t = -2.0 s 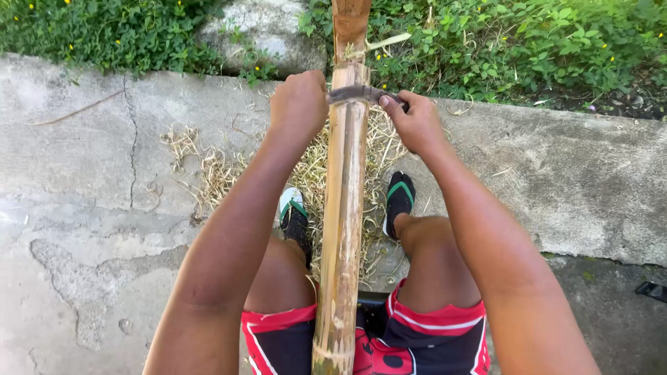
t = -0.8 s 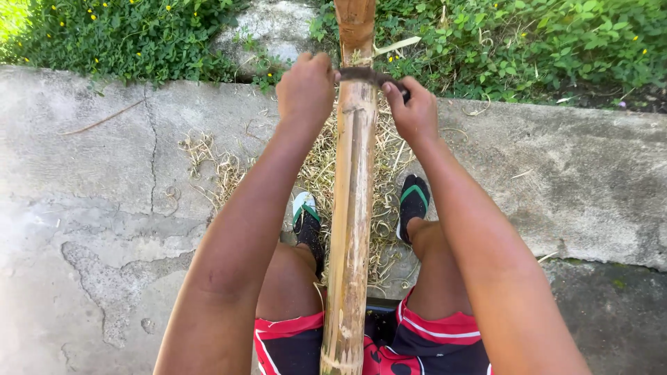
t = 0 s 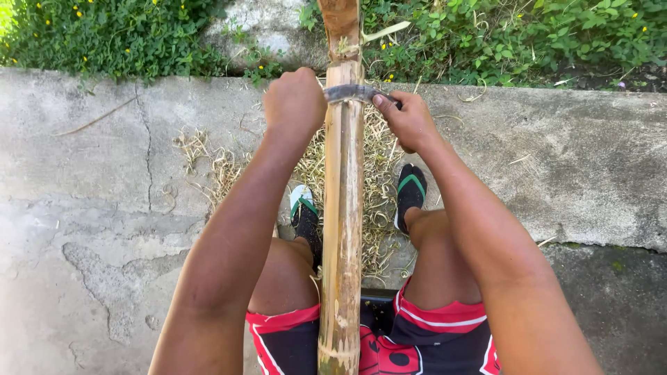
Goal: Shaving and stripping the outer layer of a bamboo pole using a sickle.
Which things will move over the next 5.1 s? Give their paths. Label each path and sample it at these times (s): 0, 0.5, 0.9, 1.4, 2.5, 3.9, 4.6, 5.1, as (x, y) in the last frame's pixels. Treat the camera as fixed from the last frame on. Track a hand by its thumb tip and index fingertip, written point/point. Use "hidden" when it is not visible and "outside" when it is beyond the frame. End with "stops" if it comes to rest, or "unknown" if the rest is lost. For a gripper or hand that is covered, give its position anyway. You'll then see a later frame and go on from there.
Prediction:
curved metal sickle: (365, 94) (367, 56) (367, 89) (361, 99) (356, 82) (355, 97) (352, 134) (346, 94)
left hand: (314, 94)/(307, 93) (331, 47)/(315, 45) (322, 87)/(311, 87) (317, 98)/(307, 103) (312, 75)/(303, 81) (312, 88)/(305, 91) (306, 137)/(304, 145) (303, 94)/(298, 96)
right hand: (376, 96)/(386, 117) (377, 65)/(389, 85) (378, 99)/(382, 120) (371, 104)/(387, 118) (367, 89)/(385, 111) (366, 108)/(385, 131) (362, 141)/(386, 151) (352, 103)/(374, 111)

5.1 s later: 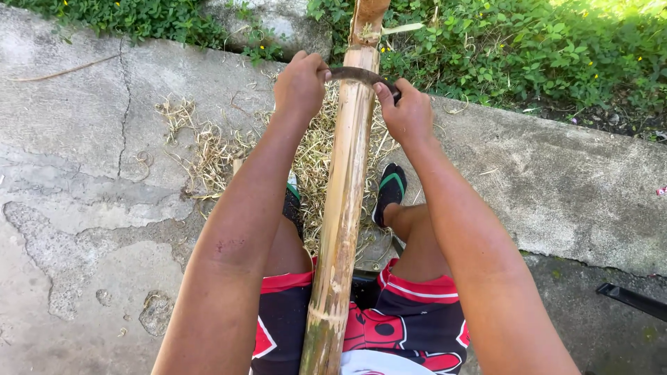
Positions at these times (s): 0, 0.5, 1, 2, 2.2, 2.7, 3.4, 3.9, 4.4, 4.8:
curved metal sickle: (369, 77) (370, 112) (367, 180) (368, 166) (358, 243) (384, 84) (385, 125) (363, 278) (381, 100) (383, 74)
left hand: (328, 71)/(322, 72) (325, 104)/(321, 109) (316, 189)/(316, 191) (318, 164)/(314, 170) (321, 263)/(314, 265) (348, 78)/(336, 73) (351, 118)/(336, 119) (327, 291)/(321, 294) (341, 93)/(334, 99) (350, 61)/(337, 55)
right hand: (375, 85)/(391, 98) (377, 122)/(394, 135) (378, 184)/(386, 188) (379, 175)/(389, 181) (371, 239)/(380, 238) (391, 93)/(400, 105) (394, 133)/(404, 145) (380, 268)/(388, 264) (390, 107)/(398, 118) (389, 82)/(396, 96)

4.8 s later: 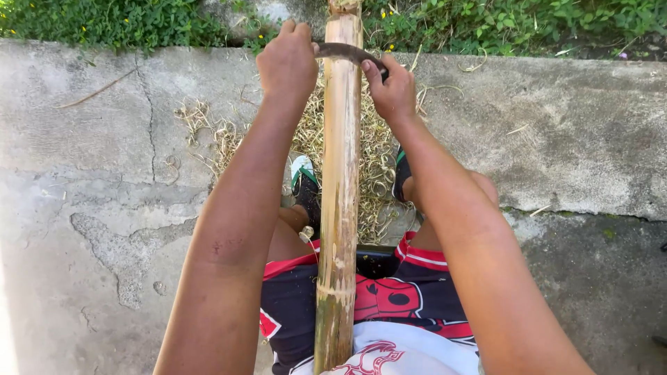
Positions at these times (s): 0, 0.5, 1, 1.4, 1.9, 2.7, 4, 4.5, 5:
curved metal sickle: (355, 54) (361, 96) (366, 120) (366, 167) (354, 286) (354, 62) (409, 232) (420, 207) (385, 126)
left hand: (317, 46)/(303, 43) (323, 94)/(307, 92) (328, 113)/(313, 109) (324, 164)/(314, 164) (311, 301)/(301, 304) (312, 61)/(303, 75) (369, 255)/(342, 222) (361, 240)/(349, 218) (349, 219)/(309, 191)
right hand: (363, 61)/(377, 75) (369, 107)/(382, 120) (376, 131)/(386, 141) (377, 177)/(386, 179) (368, 282)/(385, 277) (360, 66)/(380, 75) (432, 256)/(416, 270) (444, 234)/(428, 248) (406, 143)/(403, 158)

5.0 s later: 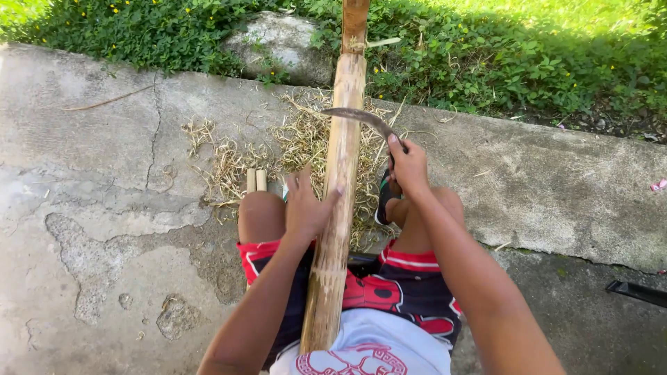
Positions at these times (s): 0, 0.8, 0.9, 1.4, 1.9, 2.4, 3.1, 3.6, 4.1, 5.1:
curved metal sickle: (377, 124) (360, 53) (362, 48) (359, 89) (357, 49) (355, 71) (358, 74) (363, 47) (363, 84) (367, 62)
left hand: (343, 195)/(311, 170) (335, 43)/(326, 45) (336, 39)/(326, 42) (330, 68)/(326, 72) (327, 38)/(319, 42) (330, 59)/(320, 62) (330, 64)/(321, 67) (338, 33)/(327, 29) (333, 70)/(326, 70) (344, 51)/(329, 51)
right hand: (392, 138)/(389, 152) (366, 55)/(379, 69) (366, 55)/(376, 69) (368, 89)/(375, 109) (362, 52)/(377, 68) (362, 76)/(369, 85) (365, 79)/(374, 93) (367, 51)/(377, 70) (371, 89)/(372, 106) (372, 68)/(382, 84)

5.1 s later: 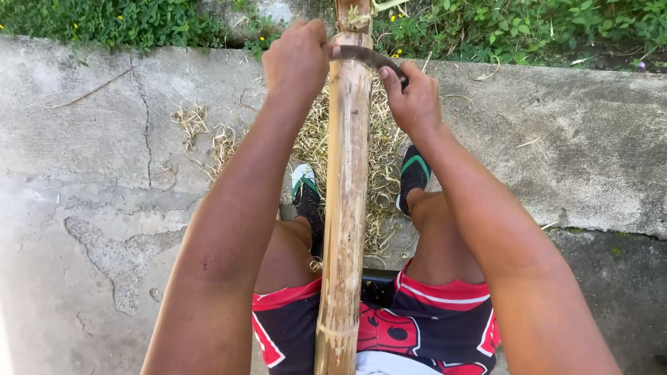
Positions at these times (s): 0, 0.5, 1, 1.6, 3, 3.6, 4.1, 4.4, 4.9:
curved metal sickle: (374, 59) (369, 160) (360, 94) (363, 114) (353, 117) (357, 289) (359, 79) (355, 72) (356, 154)
left hand: (340, 47)/(319, 48) (327, 146)/(315, 154) (321, 90)/(306, 102) (324, 105)/(306, 116) (313, 113)/(302, 120) (321, 291)/(312, 294) (322, 75)/(307, 80) (316, 69)/(301, 78) (318, 153)/(301, 158)
right hand: (381, 69)/(396, 85) (380, 169)/(387, 180) (369, 103)/(383, 113) (371, 124)/(390, 133) (362, 126)/(388, 132) (370, 296)/(377, 289) (366, 86)/(385, 92) (362, 81)/(385, 92) (367, 160)/(388, 167)

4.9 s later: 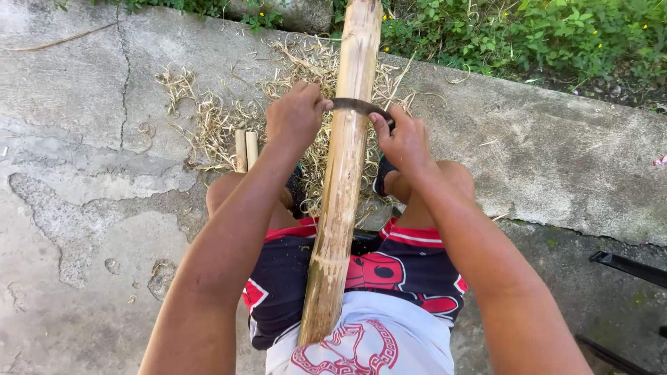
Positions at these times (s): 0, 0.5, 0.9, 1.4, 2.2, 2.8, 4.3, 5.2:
curved metal sickle: (365, 107) (351, 237) (360, 80) (358, 63) (352, 241) (379, 99) (388, 63) (389, 65)
left hand: (333, 101)/(315, 106) (318, 248)/(305, 250) (326, 80)/(312, 91) (327, 63)/(311, 75) (316, 245)/(304, 248) (363, 57)/(350, 60) (363, 38)/(364, 60) (363, 36)/(363, 58)
right hand: (373, 114)/(389, 125) (360, 241)/(360, 234) (366, 85)/(384, 93) (365, 67)/(383, 80) (361, 245)/(373, 248) (380, 128)/(392, 124) (422, 74)/(431, 73) (421, 77)/(427, 78)

